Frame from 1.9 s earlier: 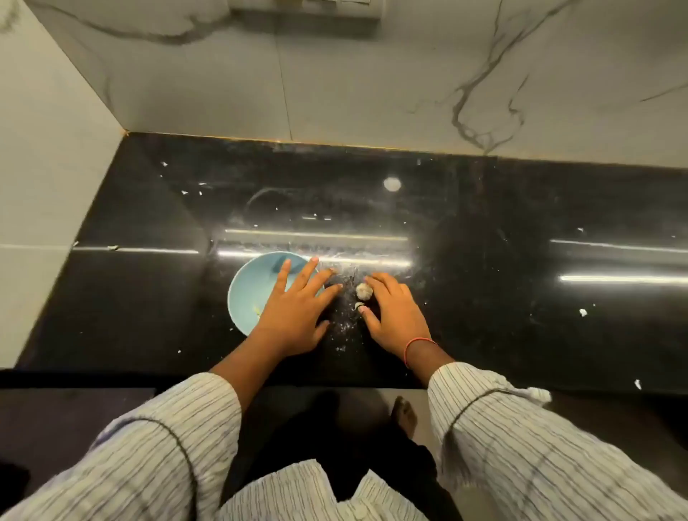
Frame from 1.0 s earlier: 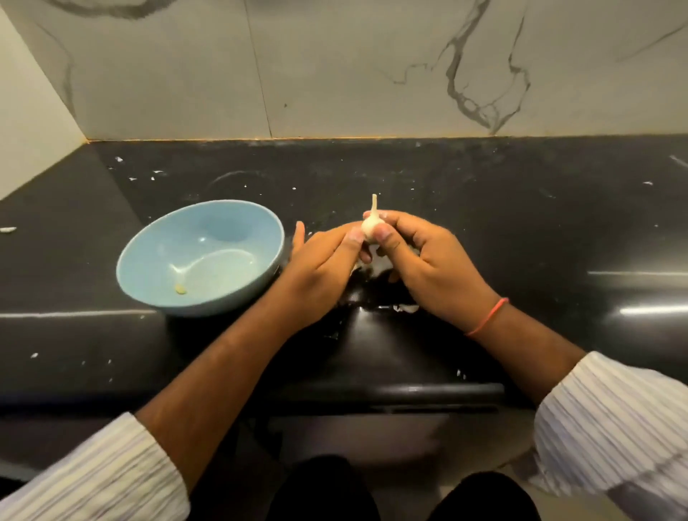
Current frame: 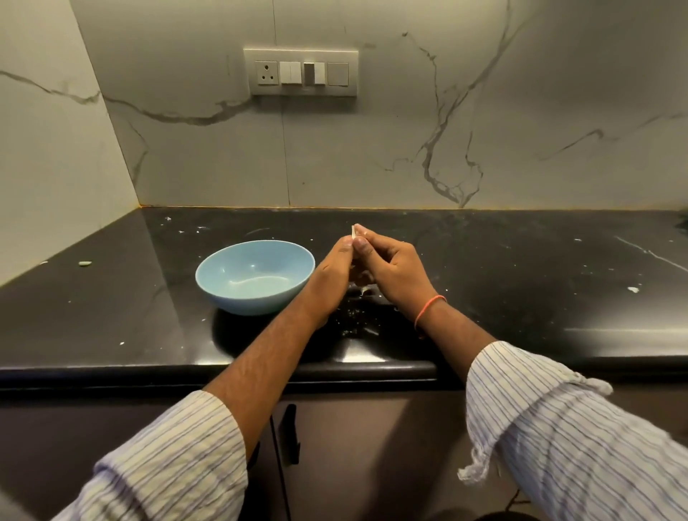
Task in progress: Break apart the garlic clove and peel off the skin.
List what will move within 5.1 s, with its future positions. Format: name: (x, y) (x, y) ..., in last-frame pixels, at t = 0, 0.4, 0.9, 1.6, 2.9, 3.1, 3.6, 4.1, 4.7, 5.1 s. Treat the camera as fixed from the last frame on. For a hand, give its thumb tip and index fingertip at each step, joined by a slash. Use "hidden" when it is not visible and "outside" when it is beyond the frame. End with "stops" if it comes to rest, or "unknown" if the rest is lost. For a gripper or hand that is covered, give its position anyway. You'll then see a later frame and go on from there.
white garlic bulb: (356, 241) (360, 233) (348, 235) (362, 253) (365, 253) (370, 253) (367, 251) (368, 253) (359, 249) (349, 247)
left hand: (352, 237)/(375, 242) (353, 230)/(380, 233) (344, 232)/(363, 228) (345, 250)/(347, 225) (344, 261)/(356, 259) (342, 263)/(352, 260) (350, 268)/(354, 263) (355, 260)/(354, 247) (351, 244)/(353, 267) (342, 240)/(350, 261)
right hand: (354, 240)/(353, 229) (360, 238)/(361, 218) (351, 234)/(350, 221) (361, 245)/(363, 258) (362, 259)/(358, 258) (368, 256)/(366, 253) (369, 251)/(362, 254) (367, 251)/(366, 250) (356, 250)/(352, 246) (353, 249)/(344, 246)

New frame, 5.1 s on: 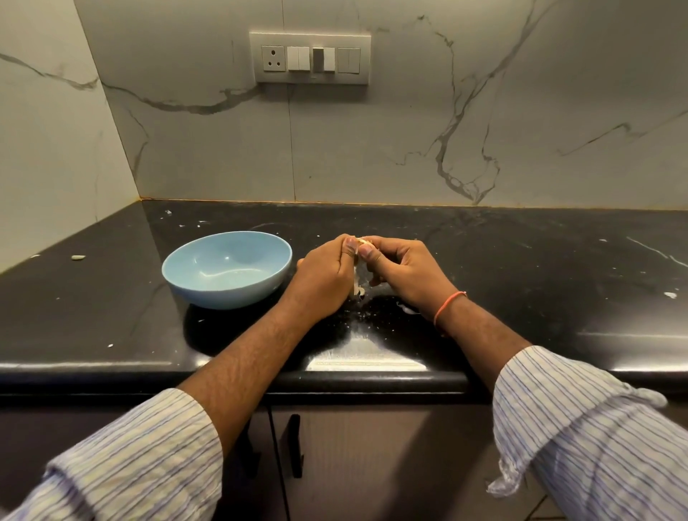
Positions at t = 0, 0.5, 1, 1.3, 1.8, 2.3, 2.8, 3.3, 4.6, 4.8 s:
white garlic bulb: (360, 245) (375, 249) (369, 248) (367, 247) (369, 245) (365, 251) (371, 249) (364, 254) stops
left hand: (353, 236)/(361, 260) (359, 257)/(364, 263) (364, 240)/(364, 267) (357, 242)/(361, 263) (365, 241)/(368, 261) (363, 248)/(369, 267) (355, 257)/(367, 258) (369, 255)/(376, 248) (363, 268)/(374, 251) (367, 258)/(372, 252)
right hand: (365, 247)/(355, 243) (372, 245)/(376, 245) (367, 249)/(361, 246) (371, 248)/(364, 243) (372, 244)/(364, 244) (373, 248)/(363, 248) (377, 244)/(369, 241) (370, 248)/(366, 244) (372, 250)/(367, 247) (369, 253)/(367, 252)

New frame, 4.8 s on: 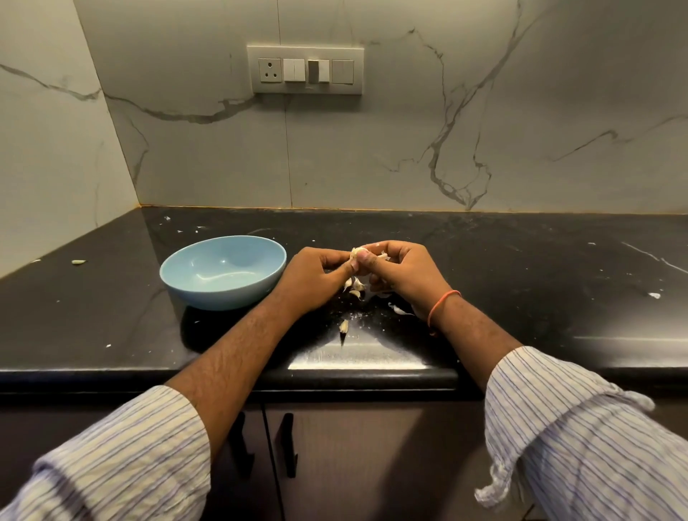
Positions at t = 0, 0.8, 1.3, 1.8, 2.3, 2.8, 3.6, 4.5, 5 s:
white garlic bulb: (358, 256) (360, 256) (353, 257) (354, 263) (346, 253) (349, 254) (357, 257) (355, 252) (349, 244)
left hand: (359, 261)/(364, 255) (355, 247)/(351, 264) (358, 260)/(360, 251) (357, 262)/(358, 253) (346, 252)/(348, 235) (347, 251)/(353, 248) (350, 261)/(363, 251) (348, 243)/(349, 266) (344, 235)/(351, 257)
right hand: (360, 256)/(359, 255) (363, 249)/(365, 272) (364, 251)/(362, 271) (385, 243)/(382, 265) (373, 253)/(369, 246) (374, 235)/(366, 228) (361, 260)/(358, 251) (357, 249)/(352, 252) (355, 241)/(351, 240)

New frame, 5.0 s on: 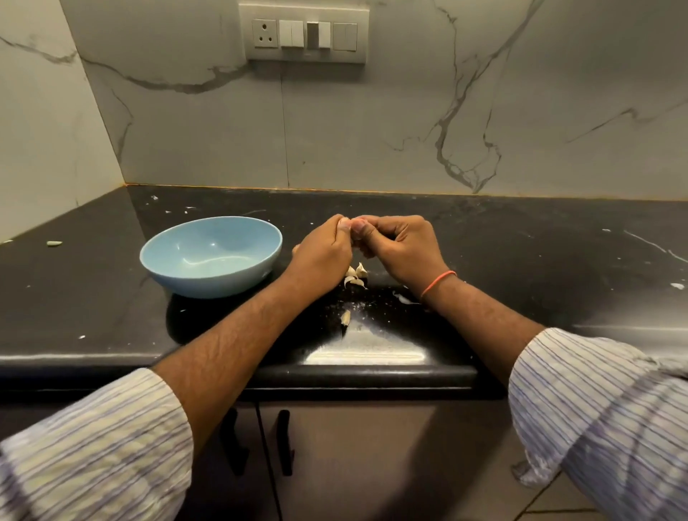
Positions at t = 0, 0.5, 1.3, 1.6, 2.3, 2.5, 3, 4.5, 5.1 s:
white garlic bulb: (351, 227) (354, 220) (378, 224) (378, 224) (375, 227) (373, 228) (362, 235) (327, 229) (333, 235)
light blue bowl: (211, 256) (211, 256) (211, 256) (194, 255) (183, 255) stops
left hand: (346, 216)/(354, 241) (346, 212)/(365, 224) (333, 226)/(344, 221) (327, 218)/(328, 214) (327, 237)/(327, 230) (340, 257)/(340, 243) (365, 248)/(370, 214) (332, 227)/(337, 218) (346, 231)/(348, 227)
right hand: (358, 224)/(354, 222) (361, 216)/(354, 215) (380, 212)/(376, 227) (378, 213)/(374, 225) (376, 215)/(372, 228) (373, 219)/(370, 228) (360, 233)/(367, 235) (373, 245)/(372, 245) (360, 238)/(365, 226)

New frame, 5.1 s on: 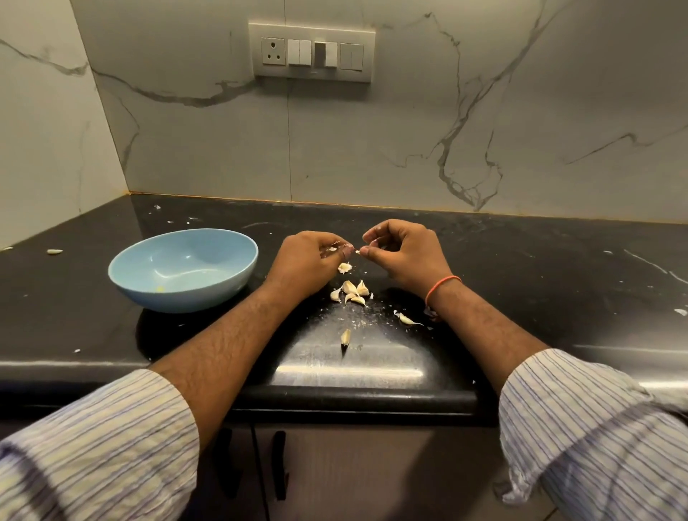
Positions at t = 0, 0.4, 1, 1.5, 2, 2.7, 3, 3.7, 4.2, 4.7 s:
white garlic bulb: (334, 250) (323, 231) (342, 239) (359, 248) (356, 251) (361, 254) (363, 255) (364, 256) (364, 252) (345, 255)
left hand: (348, 247)/(349, 243) (320, 234)/(325, 215) (352, 245)/(342, 229) (361, 258)/(357, 240) (358, 252)/(354, 244) (356, 255)/(356, 250) (353, 255)/(355, 252) (363, 259)/(364, 251) (363, 254)/(363, 248) (340, 241)/(343, 242)
right hand: (362, 254)/(366, 243) (365, 272)/(365, 257) (364, 254)/(351, 247) (363, 251)/(360, 247) (367, 253)/(363, 250) (357, 264)/(361, 263) (361, 262)/(359, 260) (361, 259)/(365, 275) (362, 255)/(364, 266) (368, 251)/(368, 257)

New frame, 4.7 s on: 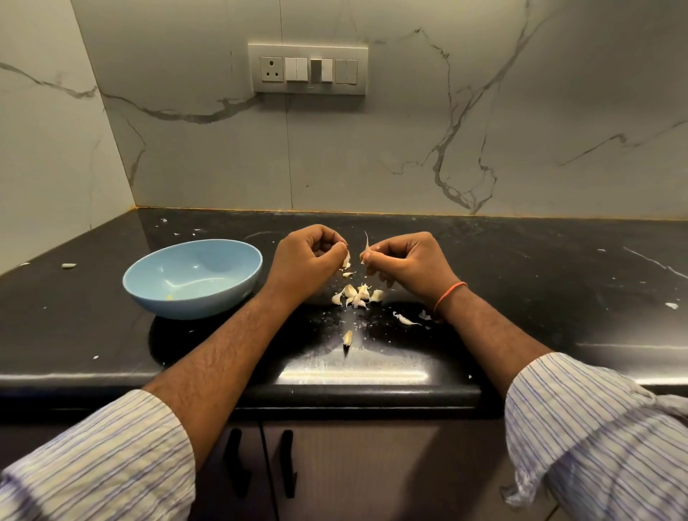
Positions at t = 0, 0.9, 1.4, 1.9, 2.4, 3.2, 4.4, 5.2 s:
white garlic bulb: (345, 260) (354, 254) (354, 244) (359, 255) (364, 246) (361, 258) hidden (359, 247)
left hand: (340, 247)/(343, 248) (354, 251)/(354, 247) (345, 237)/(346, 233) (350, 251)/(351, 243) (355, 255)/(355, 253) (360, 257)/(356, 259) (351, 245)/(353, 250) (357, 254)/(360, 254)
right hand: (366, 256)/(367, 261) (360, 262)/(355, 261) (360, 273)/(363, 272) (358, 262)/(359, 268) (366, 256)/(364, 245) (361, 262)/(362, 249) (396, 281)/(407, 285) (361, 256)/(361, 247)

